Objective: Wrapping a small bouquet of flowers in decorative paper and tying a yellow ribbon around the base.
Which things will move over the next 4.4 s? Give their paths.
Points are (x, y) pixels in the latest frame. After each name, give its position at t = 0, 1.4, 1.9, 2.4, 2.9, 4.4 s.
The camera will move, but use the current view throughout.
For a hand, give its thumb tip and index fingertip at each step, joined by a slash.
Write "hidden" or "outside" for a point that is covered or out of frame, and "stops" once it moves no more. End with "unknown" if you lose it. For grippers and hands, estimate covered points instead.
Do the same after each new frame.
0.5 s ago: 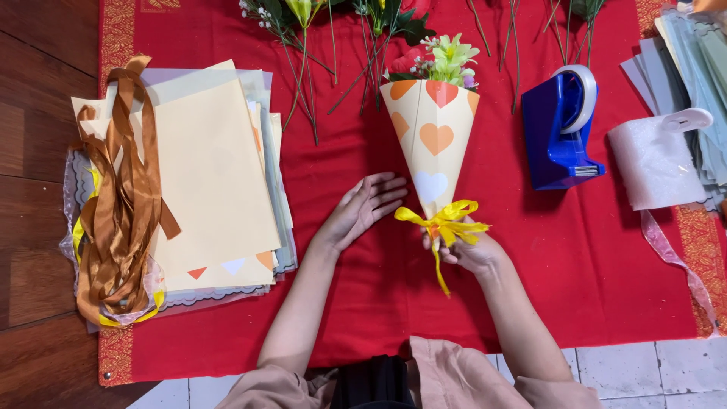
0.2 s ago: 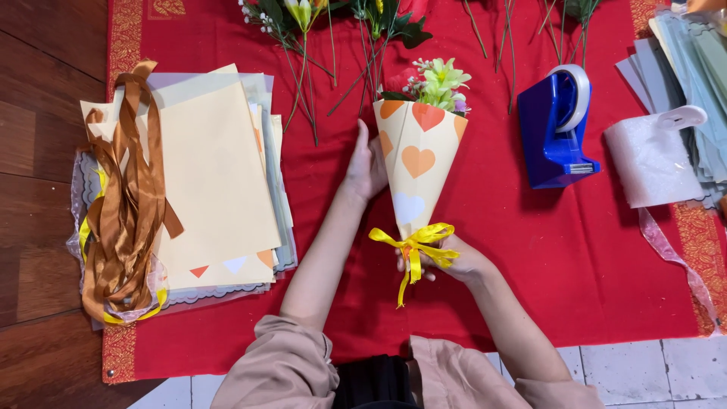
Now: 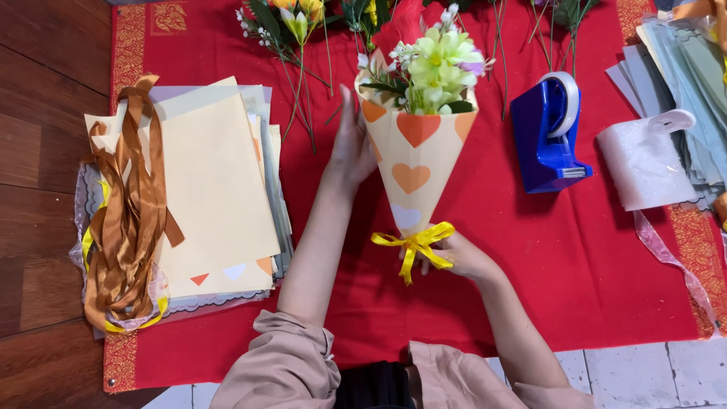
bouquet in heart-patterned paper with yellow ribbon: (416, 139) (391, 172) (404, 185) (392, 133) (383, 134) (384, 131)
left hand: (342, 91)/(385, 87) (271, 137)/(295, 124) (307, 139)/(315, 122) (284, 155)/(288, 147) (436, 213)/(437, 200) (446, 200)/(446, 190)
right hand: (415, 254)/(404, 239) (490, 188)/(492, 176) (495, 189)/(496, 178) (474, 187)/(475, 182) (465, 196)/(469, 186) (454, 207)/(457, 183)

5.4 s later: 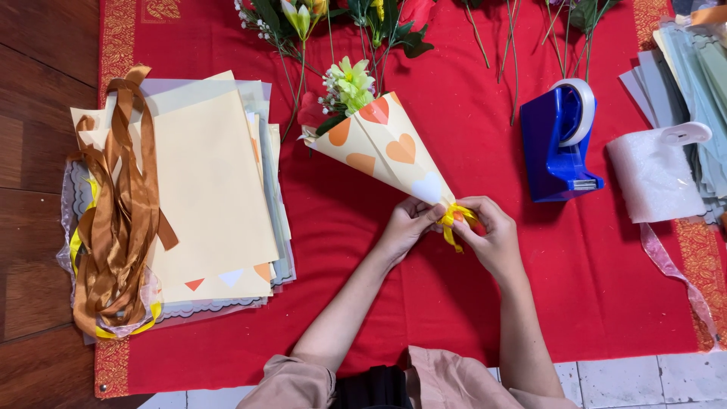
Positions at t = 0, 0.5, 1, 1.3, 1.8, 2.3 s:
bouquet in heart-patterned paper with yellow ribbon: (379, 141) (387, 155) (388, 155) (387, 155) (384, 158) (402, 137)
left hand: (441, 208)/(440, 201) (316, 160)/(325, 157) (322, 164)/(326, 155) (321, 166)/(326, 154) (318, 163)/(321, 149) (275, 169)/(285, 130)
right hand: (452, 224)/(458, 206) (461, 213)/(467, 191) (450, 208)/(462, 188) (449, 208)/(461, 191) (432, 229)/(450, 182) (438, 214)/(458, 184)

